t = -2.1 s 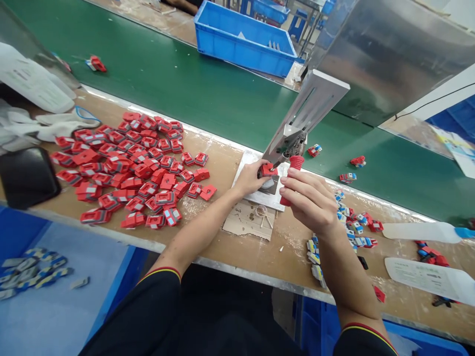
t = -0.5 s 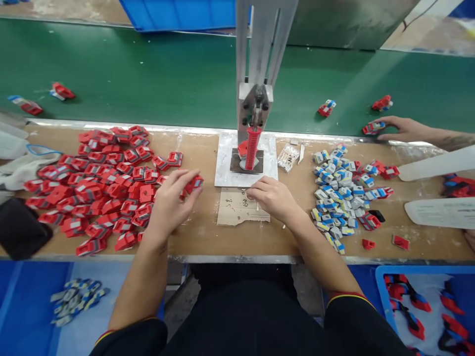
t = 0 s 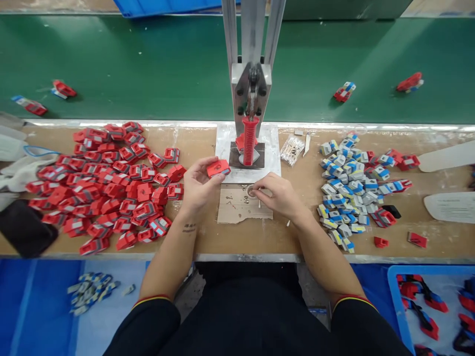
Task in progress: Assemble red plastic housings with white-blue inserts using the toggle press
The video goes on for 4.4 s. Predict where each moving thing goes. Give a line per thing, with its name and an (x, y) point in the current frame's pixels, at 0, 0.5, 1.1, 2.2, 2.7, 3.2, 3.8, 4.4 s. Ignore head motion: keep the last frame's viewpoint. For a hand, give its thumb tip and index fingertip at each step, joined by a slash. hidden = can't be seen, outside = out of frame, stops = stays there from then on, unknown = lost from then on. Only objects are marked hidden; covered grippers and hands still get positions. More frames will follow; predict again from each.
red plastic housing: (217, 169) (235, 184) (229, 198) (222, 199) (218, 194) (219, 197) (218, 196) (225, 183)
wooden cotton swab: (255, 189) (265, 187) (250, 194) (253, 197) (254, 194) (243, 203) (257, 195) (265, 198)
left hand: (226, 175)/(216, 159) (244, 193)/(233, 179) (239, 181)/(243, 192) (225, 175)/(239, 196) (216, 173)/(237, 191) (215, 178)/(239, 196) (214, 178)/(237, 194) (217, 189)/(215, 178)
right hand: (254, 189)/(253, 195) (276, 182)/(284, 182) (255, 189)/(263, 190) (256, 193)/(262, 196) (256, 190)/(261, 195) (244, 199)/(251, 204) (260, 191)/(267, 195) (332, 189)/(333, 186)

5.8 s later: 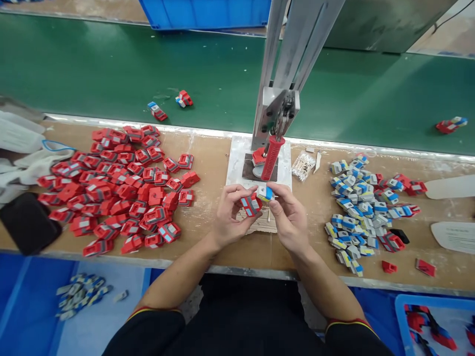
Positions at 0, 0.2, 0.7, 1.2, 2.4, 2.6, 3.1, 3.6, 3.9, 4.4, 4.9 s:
red toggle press lever: (272, 158) (272, 158) (272, 158) (272, 158) (310, 146) hidden outside outside outside outside (281, 183)
red housing with fitted insert: (259, 156) (259, 156) (259, 156) (259, 156) (259, 156) (259, 156) (264, 156) (327, 136) (303, 128) (347, 143) (347, 143)
red plastic housing: (250, 205) (248, 204) (251, 204) (252, 206) (241, 177) (239, 174) (242, 175) (231, 137) (238, 157) (265, 155) (260, 156)
white-blue plastic insert: (265, 193) (260, 197) (263, 213) (261, 222) hidden hidden (241, 180) (234, 147) (241, 165) (265, 168) (263, 168)
left hand: (263, 214)/(253, 193) (257, 208)/(250, 192) (254, 222)/(249, 205) (257, 235)/(249, 204) unknown
right hand: (269, 200)/(263, 185) (260, 204)/(259, 191) (256, 224)/(267, 212) (261, 232)/(263, 215) unknown

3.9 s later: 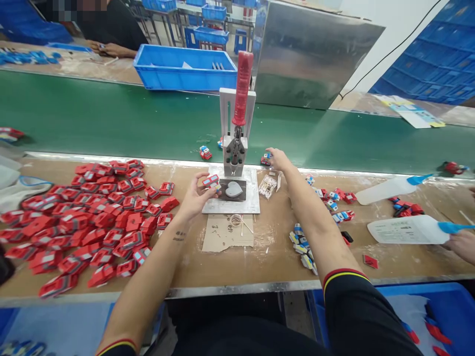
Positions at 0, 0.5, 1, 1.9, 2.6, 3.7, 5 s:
red toggle press lever: (242, 89) (242, 89) (238, 196) (236, 173) (235, 179) stops
red housing with fitted insert: (266, 158) (294, 171) stops
red plastic housing: (211, 181) (235, 178) stops
red plastic housing: (169, 204) (169, 204) (169, 204) (169, 204) (173, 197) (218, 211) (222, 218)
white-blue plastic insert: (215, 188) (237, 189) (236, 190) hidden hidden hidden hidden
wooden cotton swab: (246, 226) (246, 226) (246, 226) hidden (239, 222) (246, 216) (237, 220)
left hand: (218, 188)/(209, 175) (235, 187)/(233, 174) (235, 186)/(234, 172) (232, 185)/(235, 170) (182, 198)/(176, 191) (225, 221)/(219, 210) (228, 225)/(225, 215)
right hand: (269, 161)/(265, 152) (247, 96)/(250, 69) (234, 188)/(222, 187) (243, 197)/(222, 187) (246, 221)/(241, 225) (248, 213)/(250, 217) (242, 220)/(242, 225)

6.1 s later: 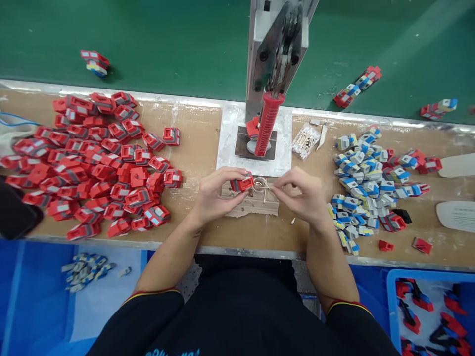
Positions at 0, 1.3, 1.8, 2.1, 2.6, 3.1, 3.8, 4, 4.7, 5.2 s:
red plastic housing: (242, 184) (241, 183) (246, 182) (242, 179) (243, 179) (246, 180) (239, 180) (240, 180) (249, 184) (251, 197)
white-blue plastic insert: hidden (307, 200) (315, 178) (297, 179) (289, 191) (256, 191) (259, 193) (265, 190) (256, 195) (256, 213)
left hand: (249, 190)/(247, 181) (247, 193)/(243, 174) (248, 194)/(241, 176) (247, 192)/(238, 175) (249, 192)/(243, 172) (246, 191)/(251, 175) (252, 208)/(245, 172) (252, 208)/(245, 171) (258, 216)/(253, 178) (254, 226)/(256, 197)
right hand: (267, 185)/(270, 192) (315, 204)/(305, 199) (304, 189)/(304, 169) (301, 185)/(299, 172) (291, 195)/(291, 188) (259, 196)/(253, 191) (261, 200)/(280, 177) (264, 198)/(286, 176) (258, 202)/(268, 183) (248, 227)/(253, 180)

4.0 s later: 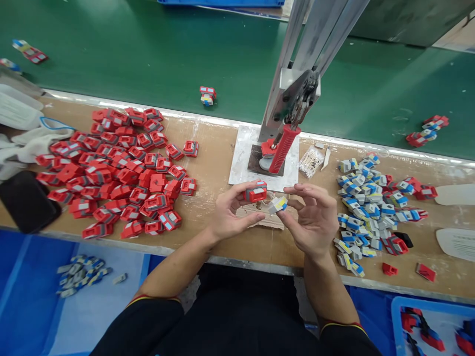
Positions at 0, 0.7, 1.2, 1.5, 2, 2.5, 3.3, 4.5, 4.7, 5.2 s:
red toggle press lever: (284, 149) (284, 149) (284, 149) (284, 149) (284, 149) hidden outside outside hidden (316, 164)
red plastic housing: (268, 148) (268, 148) (268, 148) (268, 148) (268, 148) (268, 148) (307, 152) (371, 135) stops
red plastic housing: (255, 193) (262, 197) (266, 209) (267, 217) hidden hidden (236, 135) (262, 142) (271, 145) (273, 147)
white-blue plastic insert: hidden hidden hidden hidden hidden hidden (304, 163) (407, 133) stops
white-blue plastic insert: (279, 204) (270, 208) (270, 224) (270, 232) hidden hidden (243, 147) (267, 156) (272, 159) (272, 162)
left hand: (265, 219)/(260, 185) (269, 227)/(267, 192) (267, 236)/(272, 209) (267, 242)/(276, 217) (245, 177)/(264, 150) (249, 166)/(267, 145) (245, 147)/(245, 127) (261, 154)/(263, 132) (269, 158)/(271, 138) (270, 157)/(273, 138)
right hand: (277, 210)/(299, 192) (270, 214)/(284, 197) (261, 237)/(269, 193) (261, 253)/(264, 205) (283, 200)/(278, 182) unknown

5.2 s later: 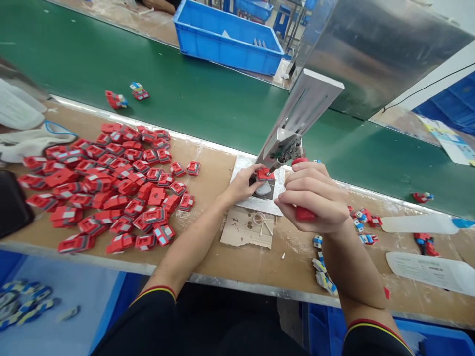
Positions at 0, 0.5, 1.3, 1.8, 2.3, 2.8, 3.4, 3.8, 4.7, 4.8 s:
red toggle press lever: (302, 193) (287, 191) (279, 176) stops
red plastic housing: (186, 202) (186, 202) (186, 202) (188, 203) (211, 191) (230, 192) (247, 203) (256, 214) (259, 219) (259, 219)
wooden cotton swab: (267, 227) (267, 227) (267, 227) (267, 227) (263, 218) (263, 216) (279, 214) (282, 215) (270, 215) (270, 215)
left hand: (263, 183)/(266, 168) (261, 184)/(266, 169) (258, 183)/(265, 170) (191, 205)/(194, 198) (212, 199)/(211, 182) (236, 191)/(230, 180) (252, 213)/(246, 191) (261, 225)/(261, 207) (266, 230)/(262, 215) (266, 229)/(262, 215)
right hand: (276, 197)/(272, 207) (267, 222)/(268, 214) (265, 168)/(265, 181) (286, 213)/(288, 212) (264, 218)/(261, 221) (261, 215)/(258, 220) (290, 209)/(288, 213) (294, 212)/(290, 215) (280, 213)/(275, 217) (281, 213)/(277, 217)

